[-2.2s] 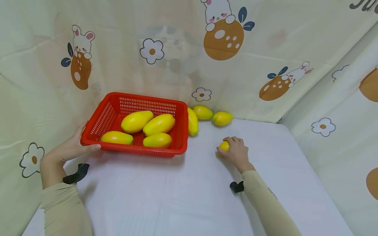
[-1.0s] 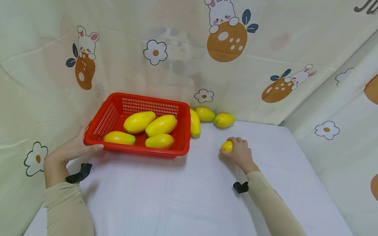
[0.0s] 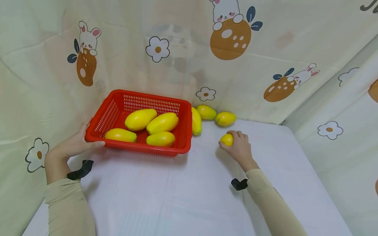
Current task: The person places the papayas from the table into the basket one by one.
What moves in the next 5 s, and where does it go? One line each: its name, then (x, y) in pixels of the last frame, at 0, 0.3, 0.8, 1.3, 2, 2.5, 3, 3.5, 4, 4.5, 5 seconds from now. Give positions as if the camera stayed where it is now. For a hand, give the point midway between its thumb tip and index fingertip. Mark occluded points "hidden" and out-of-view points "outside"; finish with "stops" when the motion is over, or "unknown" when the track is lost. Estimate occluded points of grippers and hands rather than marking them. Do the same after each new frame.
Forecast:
small yellow papaya: (229, 140) (227, 137) (224, 133) (221, 129) (210, 125) (199, 124) (189, 124) (178, 126) (169, 129) (163, 130) (165, 121)
right hand: (229, 137) (226, 134) (224, 130) (220, 125) (210, 122) (199, 121) (189, 122) (178, 123) (169, 127) (163, 127) (166, 119)

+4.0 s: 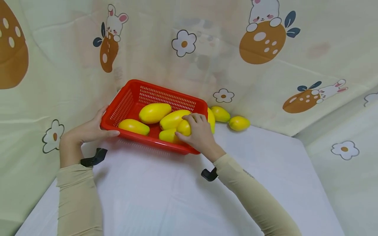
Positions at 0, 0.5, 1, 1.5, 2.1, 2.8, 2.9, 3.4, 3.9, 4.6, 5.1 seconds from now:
small yellow papaya: (186, 128) (179, 128) (181, 119) (184, 120) (186, 127) stops
right hand: (186, 125) (179, 125) (183, 117) (186, 119) (190, 128) (192, 127) (193, 126) (212, 119) (238, 115) (252, 120) (250, 120)

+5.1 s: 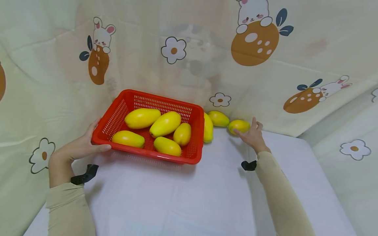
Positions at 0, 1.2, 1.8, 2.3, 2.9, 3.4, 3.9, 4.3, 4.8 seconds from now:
plump yellow papaya: (239, 128) (238, 127) (237, 127) (240, 130) (241, 134) (238, 135) (235, 137) (233, 136) (229, 134)
right hand: (249, 123) (239, 125) (238, 125) (241, 128) (243, 131) (241, 131) (237, 133) (234, 131) (231, 130)

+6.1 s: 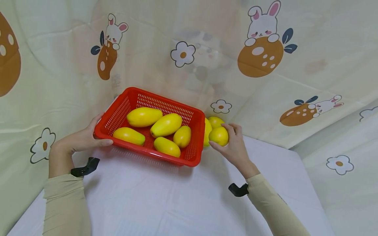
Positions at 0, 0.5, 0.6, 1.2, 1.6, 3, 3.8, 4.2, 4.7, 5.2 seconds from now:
plump yellow papaya: (219, 136) (209, 139) (206, 140) (198, 140) (193, 141) (180, 140) (176, 139) (181, 148) stops
right hand: (221, 133) (210, 136) (208, 137) (200, 137) (194, 139) (181, 138) (180, 134) (188, 129) (214, 120) (228, 119)

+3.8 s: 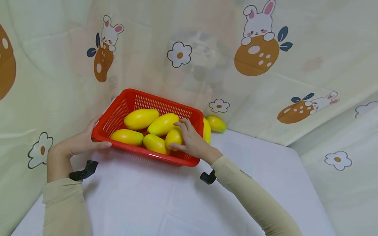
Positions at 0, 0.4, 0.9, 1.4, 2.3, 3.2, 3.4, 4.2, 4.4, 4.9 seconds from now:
plump yellow papaya: (175, 139) (180, 149) stops
yellow papaya with green tip: (216, 124) (216, 124) (216, 124) (216, 124) (215, 124) (213, 123) (213, 123) (216, 127) (217, 130) (220, 137)
right hand: (179, 134) (187, 129) (212, 120) (226, 118) (223, 120) (219, 121) (219, 122) (220, 126) (221, 129) (224, 132)

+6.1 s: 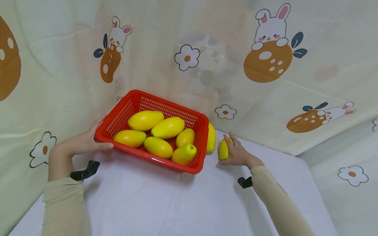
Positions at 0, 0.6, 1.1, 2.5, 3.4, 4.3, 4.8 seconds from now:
yellow papaya with green tip: (225, 149) (224, 150) (224, 150) (228, 149) (230, 143) (224, 140) (217, 140)
right hand: (226, 148) (227, 147) (226, 148) (231, 145) (232, 140) (226, 138) (220, 137)

